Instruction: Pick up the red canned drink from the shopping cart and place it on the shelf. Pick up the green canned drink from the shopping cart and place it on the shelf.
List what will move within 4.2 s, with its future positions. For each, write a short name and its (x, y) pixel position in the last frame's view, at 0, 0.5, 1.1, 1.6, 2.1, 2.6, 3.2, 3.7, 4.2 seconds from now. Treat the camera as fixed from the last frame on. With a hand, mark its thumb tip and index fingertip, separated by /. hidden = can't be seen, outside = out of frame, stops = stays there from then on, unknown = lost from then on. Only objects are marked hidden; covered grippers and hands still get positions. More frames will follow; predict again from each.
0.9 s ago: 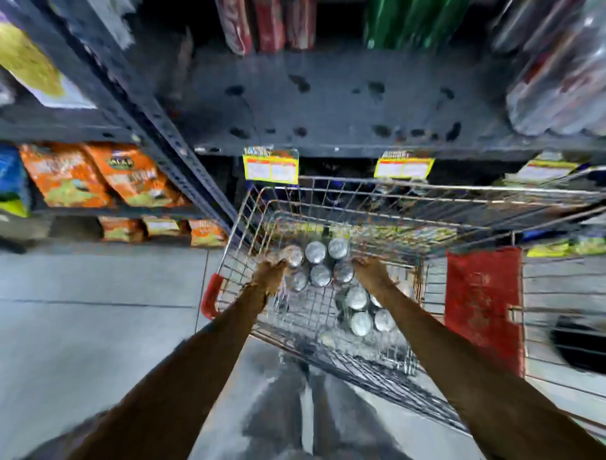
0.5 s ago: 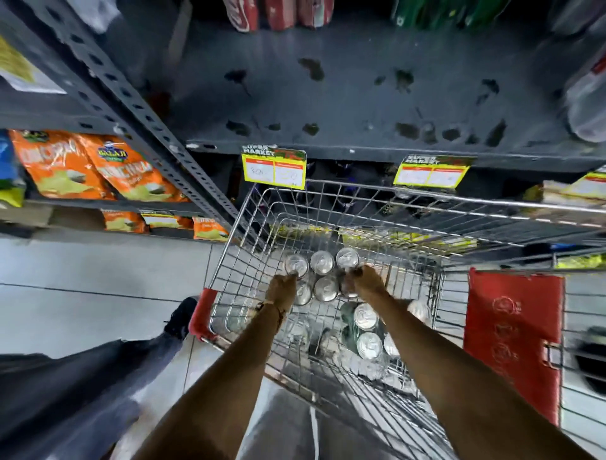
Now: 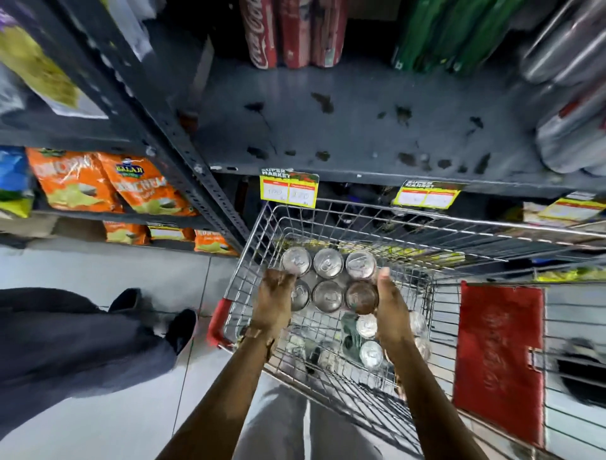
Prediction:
six-pack of red Coca-Cola cans: (329, 282) (336, 133) (294, 86) (286, 91) stops
six-pack of green cans: (374, 340) (374, 340) (374, 340) (374, 340) (394, 341) (419, 320) (504, 118) (462, 107) (453, 113)
left hand: (297, 266)/(301, 277) (257, 112)/(255, 129) (239, 66)/(236, 76) (340, 249)/(298, 225) (367, 318)/(363, 330) (393, 278)/(393, 298) (489, 35)/(450, 85) (469, 35)/(423, 65) (452, 66)/(421, 103)
right hand: (385, 268)/(361, 284) (408, 96)/(415, 107) (334, 41)/(342, 70) (390, 248)/(393, 237) (405, 324)/(407, 338) (457, 332)/(444, 343) (605, 96)/outside (537, 77)/(535, 92) (561, 62)/(531, 98)

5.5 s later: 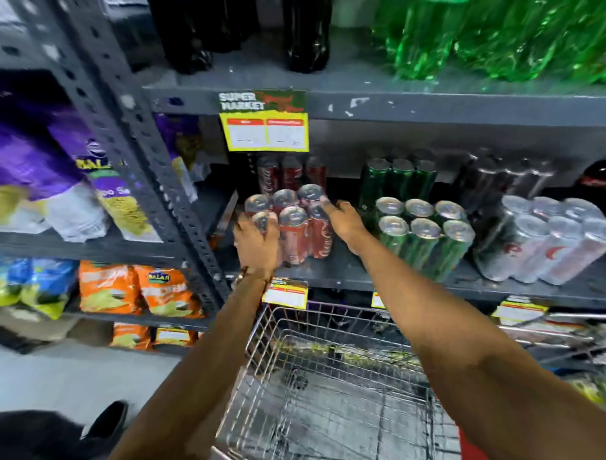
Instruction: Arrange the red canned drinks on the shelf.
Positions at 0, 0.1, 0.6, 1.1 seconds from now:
six-pack of red Coca-Cola cans: (289, 224) (295, 221) (275, 228) (276, 229)
left hand: (277, 214)/(244, 213) (277, 210)/(265, 218) (237, 211)/(233, 229) (236, 209)/(236, 230)
right hand: (319, 199)/(330, 206) (325, 204)/(329, 212) (297, 215)/(303, 223) (298, 215)/(310, 217)

